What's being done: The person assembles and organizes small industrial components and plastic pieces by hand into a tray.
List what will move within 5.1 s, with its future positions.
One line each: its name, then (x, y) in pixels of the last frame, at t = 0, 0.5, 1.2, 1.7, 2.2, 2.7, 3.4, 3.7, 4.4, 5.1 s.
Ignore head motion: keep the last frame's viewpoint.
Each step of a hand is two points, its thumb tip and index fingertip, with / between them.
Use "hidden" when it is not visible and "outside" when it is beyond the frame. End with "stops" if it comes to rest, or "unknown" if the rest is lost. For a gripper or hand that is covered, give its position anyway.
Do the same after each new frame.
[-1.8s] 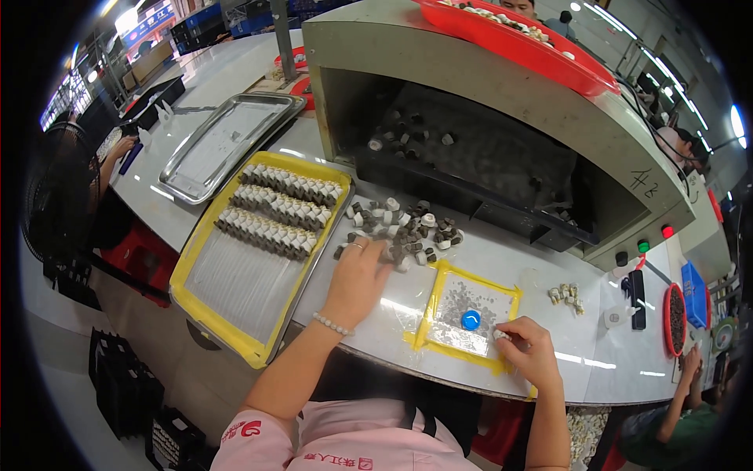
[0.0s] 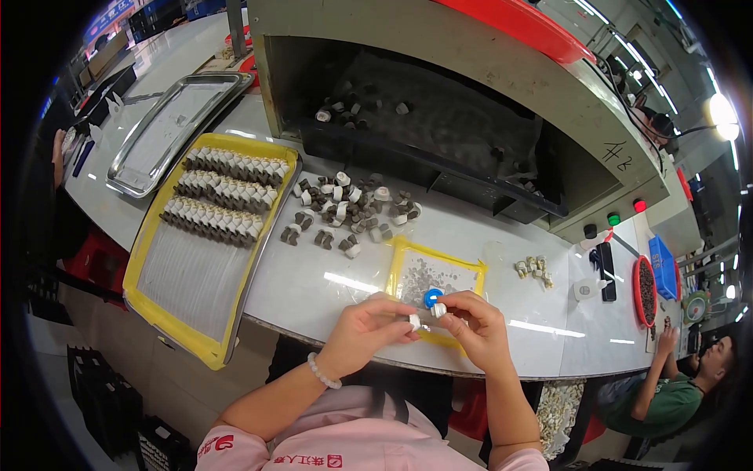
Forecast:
white figurine torso: (439, 310) (427, 320) (421, 325) (416, 322) (241, 273) (243, 254) stops
brown and white figurine legs: (412, 321) (410, 320) (410, 325) (404, 321) (226, 283) (237, 267) stops
white figurine torso: hidden hidden hidden hidden (519, 270) (504, 287) (462, 305) (463, 307) (438, 299) (429, 312)
brown and white figurine legs: (349, 246) (349, 246) (349, 246) (349, 246) (349, 246) (349, 246) (358, 260) (364, 278) (405, 307) (411, 314)
left hand: (405, 328)/(413, 313) (396, 321)/(402, 307) (397, 325)/(403, 317) (395, 329)/(397, 316) (238, 297)/(227, 283) (245, 283)/(242, 267) (354, 271)/(356, 254) (367, 288)/(361, 272) (401, 320)/(399, 301) (399, 319)/(404, 307)
right hand: (442, 319)/(439, 300) (429, 330)/(427, 311) (421, 337)/(419, 320) (424, 333)/(423, 316) (527, 279)/(530, 267) (513, 294)/(514, 283) (467, 315)/(472, 305) (464, 317)/(466, 304) (445, 307)/(443, 297) (434, 322)/(433, 303)

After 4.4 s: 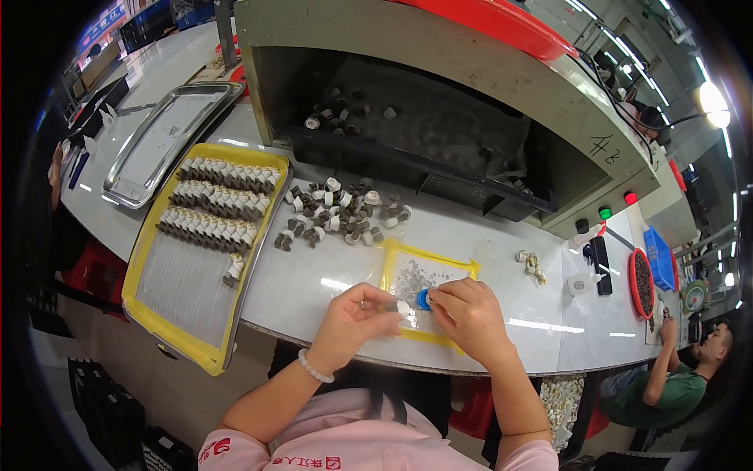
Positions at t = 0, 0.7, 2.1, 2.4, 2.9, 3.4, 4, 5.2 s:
white figurine torso: (431, 299) (422, 312) (216, 268) (224, 263) stops
brown and white figurine legs: (398, 307) (404, 315) (210, 278) (218, 276) stops
white figurine torso: hidden hidden (525, 273) (479, 294) (476, 299) (476, 299) (451, 301) (434, 309)
brown and white figurine legs: hidden hidden hidden hidden (285, 241) (285, 241) (306, 252) (410, 313)
left hand: (395, 321)/(392, 303) (393, 320)/(397, 308) (216, 285)/(208, 275) (224, 285)/(219, 267) (227, 287)/(222, 263) (224, 291)/(220, 263) (306, 263)/(300, 246) (399, 323)/(405, 302)
right hand: (439, 307)/(435, 297) (427, 322)/(426, 303) (526, 286)/(532, 270) (486, 304)/(485, 286) (483, 308)/(482, 292) (483, 308)/(482, 292) (456, 311)/(458, 295) (435, 321)/(434, 300)

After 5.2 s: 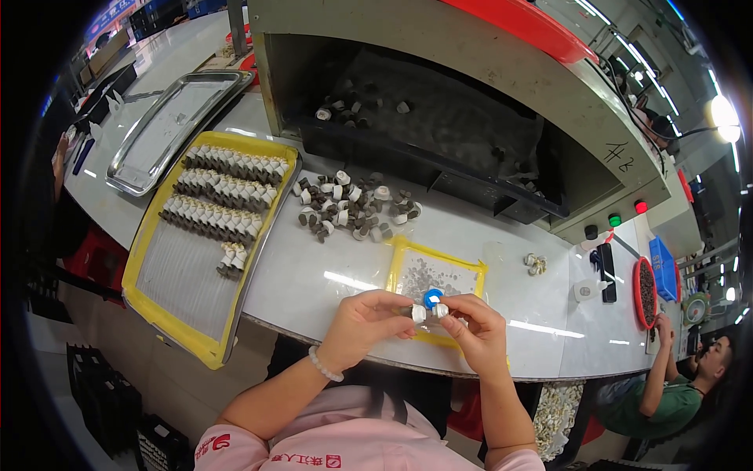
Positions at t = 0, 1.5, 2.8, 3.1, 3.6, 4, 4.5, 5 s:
white figurine torso: (440, 310) (198, 252) (219, 250) stops
brown and white figurine legs: (415, 313) (189, 262) (212, 266) stops
white figurine torso: hidden (530, 287) (480, 305) (479, 304) (466, 302) (439, 298) (437, 300) (443, 306)
brown and white figurine legs: hidden hidden hidden hidden hidden (316, 244) (388, 291) (414, 310)
left hand: (404, 322)/(411, 301) (198, 266)/(190, 256) (214, 277)/(210, 255) (211, 280)/(212, 260) (304, 259)/(308, 223) (313, 255)/(320, 233) (382, 300)/(386, 283) (402, 316)/(408, 303)
right hand: (440, 322)/(441, 300) (533, 292)/(532, 283) (489, 316)/(486, 299) (486, 315)/(485, 297) (472, 310)/(475, 295) (445, 310)/(443, 294) (442, 309)/(439, 297) (444, 318)/(443, 298)

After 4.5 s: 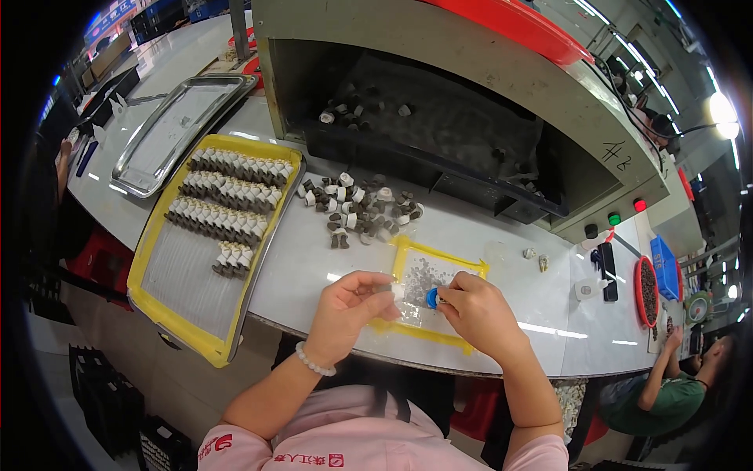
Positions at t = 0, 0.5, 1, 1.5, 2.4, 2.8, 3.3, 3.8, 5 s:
white figurine torso: (440, 299) (446, 304) (431, 314) (431, 320) (215, 250) stops
brown and white figurine legs: (392, 290) (417, 308) (417, 314) (419, 318) (207, 262) stops
white figurine torso: (542, 263) (542, 263) (542, 263) (542, 263) (519, 279) (473, 298) (440, 297) (440, 296) (430, 310)
brown and white figurine legs: hidden hidden hidden hidden (341, 239) (341, 239) (354, 264) (375, 282) (415, 311)
left hand: (386, 298)/(390, 282) (405, 314)/(411, 301) (405, 319)/(411, 306) (405, 320)/(409, 308) (211, 271)/(206, 257) (257, 274)/(250, 245) (357, 269)/(352, 253) (380, 292)/(373, 277) (405, 317)/(412, 302)
right hand: (445, 308)/(441, 296) (447, 316)/(446, 297) (433, 325)/(432, 306) (444, 321)/(442, 303) (520, 286)/(522, 270) (477, 308)/(477, 291) (447, 304)/(445, 291) (447, 306)/(444, 297) (432, 322)/(429, 300)

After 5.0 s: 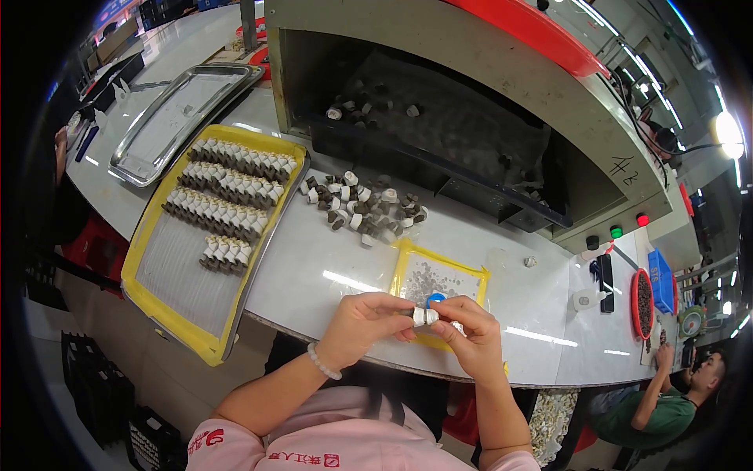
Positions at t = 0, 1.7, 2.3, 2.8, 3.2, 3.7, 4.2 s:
white figurine torso: (432, 316) (211, 239) stops
brown and white figurine legs: (416, 316) (203, 253) stops
white figurine torso: (529, 261) (487, 301) (467, 303) (443, 301) (441, 302) (444, 303) (449, 312)
brown and white figurine legs: hidden hidden hidden (350, 237) (366, 272) (413, 305) (424, 317)
left hand: (405, 322)/(413, 306) (203, 266)/(202, 246) (339, 247)/(339, 219) (345, 249)/(340, 232) (376, 280)/(378, 265) (407, 313)/(412, 295) (413, 324)/(420, 308)
right hand: (432, 328)/(431, 305) (488, 313)/(489, 297) (471, 314)/(473, 297) (448, 313)/(447, 297) (445, 312)/(443, 303) (450, 315)/(446, 300) (448, 325)/(448, 302)

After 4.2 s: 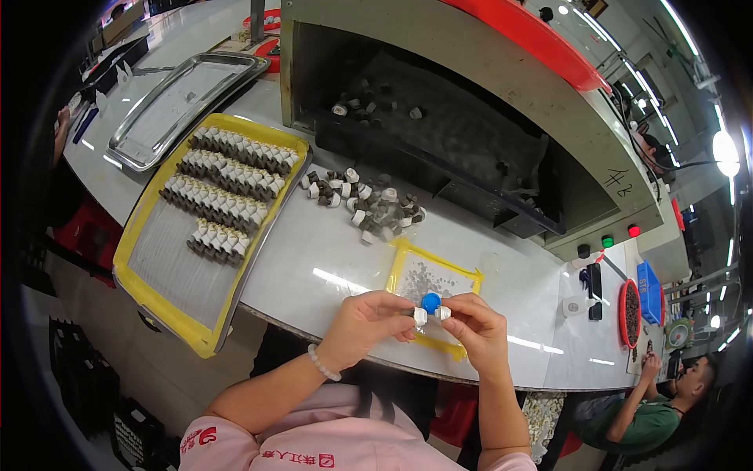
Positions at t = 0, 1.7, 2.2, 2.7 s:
white figurine torso: (442, 312) (193, 222) (196, 222) hidden
brown and white figurine legs: (418, 316) (184, 232) (189, 236) hidden
left hand: (406, 323)/(414, 307) (188, 237)/(183, 225) (188, 246)/(187, 223) (249, 301)/(246, 268)

